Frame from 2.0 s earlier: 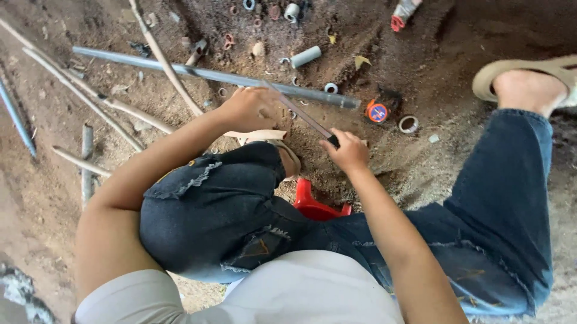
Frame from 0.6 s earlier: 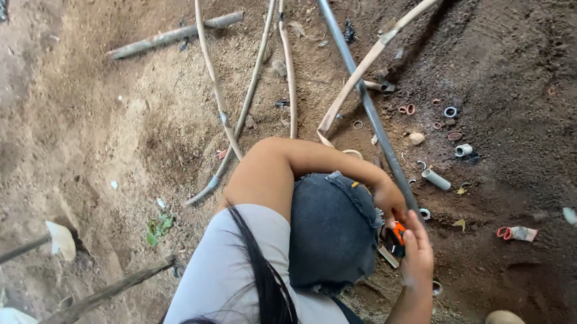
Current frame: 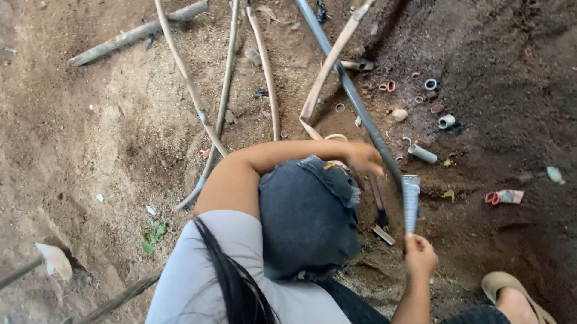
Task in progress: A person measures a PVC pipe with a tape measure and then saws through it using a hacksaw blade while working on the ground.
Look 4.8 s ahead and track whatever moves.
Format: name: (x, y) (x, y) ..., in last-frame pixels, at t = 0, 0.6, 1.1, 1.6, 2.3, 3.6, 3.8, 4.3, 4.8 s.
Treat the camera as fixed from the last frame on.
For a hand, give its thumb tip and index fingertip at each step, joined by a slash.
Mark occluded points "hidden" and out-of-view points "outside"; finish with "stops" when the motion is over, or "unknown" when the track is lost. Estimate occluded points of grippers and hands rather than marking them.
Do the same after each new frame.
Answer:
long grey PVC pipe: (348, 86) (344, 95) (434, 210) (449, 235) (468, 271) (462, 264) (470, 271) (472, 276) (463, 266)
orange tape measure: (412, 241) (400, 213) (444, 285) outside (475, 295) (509, 314) outside outside (515, 319)
left hand: (382, 176)/(375, 173) (260, 86)/(244, 80) (368, 128)/(388, 121) (393, 180)/(393, 165) (378, 186)/(365, 186) (381, 190)/(390, 174) (376, 179)/(380, 175) (369, 172)/(372, 171) (350, 146)/(361, 151)
right hand: (408, 235)/(407, 237) (394, 209)/(393, 211) unknown

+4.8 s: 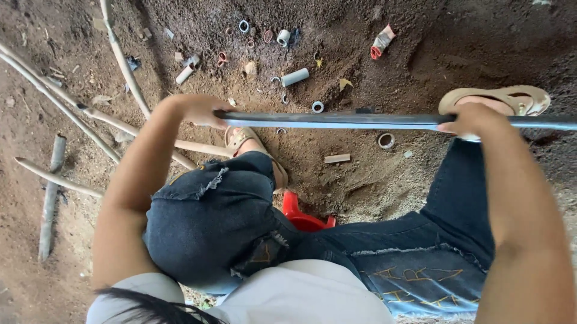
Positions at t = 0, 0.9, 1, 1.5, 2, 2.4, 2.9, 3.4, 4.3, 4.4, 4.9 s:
long grey PVC pipe: (406, 120) (285, 119) (281, 118) (280, 123) (275, 124) (276, 124) (308, 122) (288, 121) (295, 133) stops
orange tape measure: (453, 124) (366, 105) (404, 98) outside (568, 99) (562, 103) (507, 106) (458, 98) (346, 134) (346, 135) (362, 138)
left hand: (222, 130)/(239, 123) (264, 138)/(264, 126) (260, 137)/(259, 129) (244, 144)/(252, 135) (240, 147)/(261, 129) (239, 148)/(250, 138) (262, 143)/(264, 132) (274, 141)/(274, 138) (280, 152)/(279, 148) (282, 152)/(283, 145) (292, 152)/(292, 137)
right hand: (438, 128)/(443, 113) (359, 110)/(355, 90) (393, 102)/(394, 77) (551, 90)/(564, 89) (542, 90)/(552, 96) (540, 94)/(551, 96) unknown

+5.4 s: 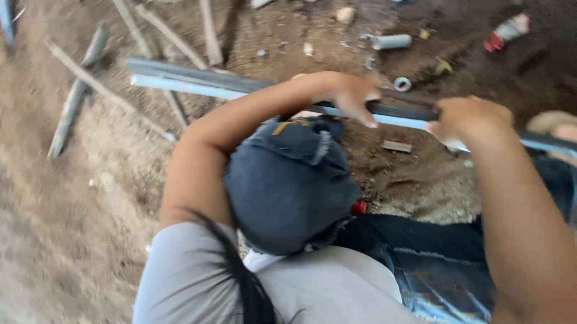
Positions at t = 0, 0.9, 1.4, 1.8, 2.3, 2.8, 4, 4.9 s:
long grey PVC pipe: (383, 109) (398, 108) (398, 106) (390, 90) (381, 47) (361, 43) (360, 42) (491, 58)
hacksaw blade with black grip: (410, 97) (410, 97) (410, 97) (410, 97) (410, 97) (408, 97) (406, 102) outside
orange tape measure: (451, 137) (431, 127) (429, 126) (469, 144) (482, 154) hidden hidden hidden
left hand: (376, 127)/(373, 107) (392, 117)/(375, 108) (394, 113)/(375, 106) (386, 88)/(367, 95) (377, 50)/(367, 56) (356, 47)/(345, 65) (358, 47)/(349, 61) (487, 74)/(451, 68)
right hand: (428, 123)/(440, 119) (430, 117)/(436, 121) (431, 118)/(434, 123) (460, 146)/(474, 104) (469, 147)/(489, 144) (443, 115)/(449, 105) (433, 125)/(440, 119) (469, 173)/(465, 165)

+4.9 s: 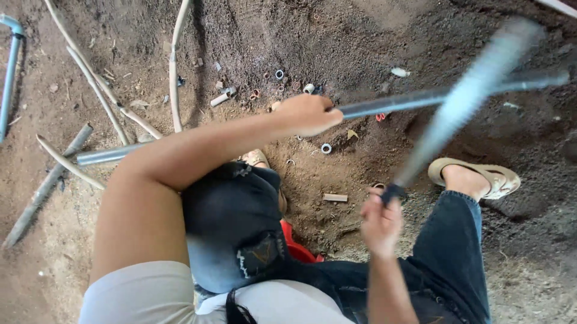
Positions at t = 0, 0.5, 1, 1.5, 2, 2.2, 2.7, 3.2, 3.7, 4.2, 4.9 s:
long grey PVC pipe: (344, 112) (340, 125) (339, 125) (337, 129) (333, 119) (333, 113) (334, 118) (335, 122) (330, 114) (332, 121) (329, 120)
hacksaw blade with black grip: (455, 112) (354, 98) (350, 98) (353, 86) (347, 101) (346, 107) (347, 85) (345, 87) (344, 136) (343, 80) (346, 71)
left hand: (340, 119)/(330, 121) (343, 129)/(330, 132) (342, 128)/(329, 133) (326, 143)/(327, 130) (323, 129)/(326, 124) (323, 129)/(323, 120) (325, 128)/(328, 122) (321, 131)/(325, 126) (320, 125)/(324, 118) (321, 132)/(323, 125) (318, 135)/(319, 127)
right hand: (376, 197)/(371, 192) (341, 182)/(338, 178) (341, 183)/(341, 177) (342, 165)/(342, 171) (340, 185)/(343, 195) (340, 188)/(345, 198) (344, 164)/(344, 179) (342, 165)/(343, 179) (341, 201)/(344, 212) (338, 157)/(341, 166) (334, 153)/(337, 163)

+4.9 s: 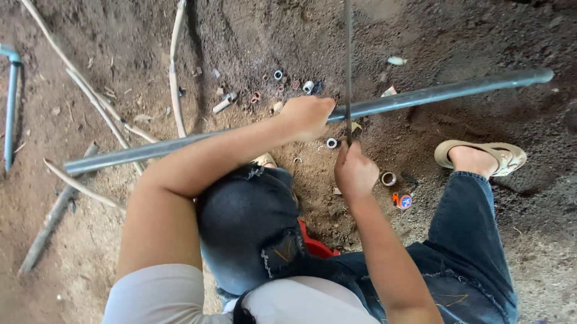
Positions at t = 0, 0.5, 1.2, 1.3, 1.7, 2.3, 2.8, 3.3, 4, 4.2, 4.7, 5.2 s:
long grey PVC pipe: (334, 113) (333, 112) (333, 118) (335, 123) (324, 114) (329, 118) (326, 123) (326, 98) (360, 151) (356, 156) (356, 157) (344, 144)
hacksaw blade with black grip: (348, 63) (349, 108) (349, 126) (348, 83) (341, 152) (343, 141) (341, 141) (376, 133) (340, 158) (358, 164) (359, 110) (369, 103)
left hand: (324, 129)/(324, 121) (323, 124)/(323, 116) (323, 129)/(323, 124) (324, 134)/(324, 129) (318, 127)/(316, 123) (322, 132)/(320, 126) (320, 138)/(317, 127) (324, 102)/(304, 108) (356, 159)/(348, 155) (353, 167)/(343, 159) (357, 168)/(348, 161) (343, 154)/(330, 148)
right hand: (341, 146)/(344, 156) (342, 177)/(350, 186) (345, 187)/(352, 190) (340, 164)/(348, 167) (336, 201)/(342, 205) (338, 193)/(345, 197) (331, 157)/(343, 158) (343, 200)/(351, 203) (332, 181)/(333, 179) (347, 177)/(349, 181) (344, 181)/(357, 172) (411, 286)/(413, 270)

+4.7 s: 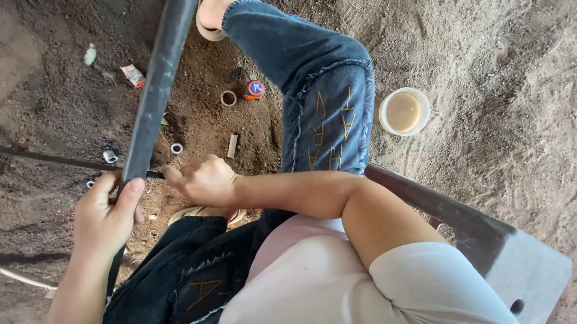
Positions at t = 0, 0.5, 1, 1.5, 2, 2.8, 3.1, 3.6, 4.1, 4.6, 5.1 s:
long grey PVC pipe: (132, 178) (124, 181) (114, 178) outside outside (77, 145) (103, 97) (82, 85) (78, 80) (92, 81) (88, 84)
hacksaw blade with black grip: (77, 163) (67, 152) (55, 160) outside outside outside (29, 33) outside (59, 53) (57, 62) (98, 70)
grey and red plastic stool: (487, 252) (487, 252) (468, 233) (335, 122) outside (54, 66) stops
left hand: (141, 183)/(141, 183) (132, 187)/(131, 192) (122, 186)/(110, 208) (5, 241)/(19, 260) outside/(11, 323) (89, 157)/(84, 155) (110, 100)/(115, 105) (101, 99)/(78, 93) (95, 91)/(71, 92) (107, 93)/(85, 98) (95, 93)/(83, 96)
right hand: (180, 178)/(167, 166) (295, 146)/(282, 137) (491, 200)/(496, 228) unknown

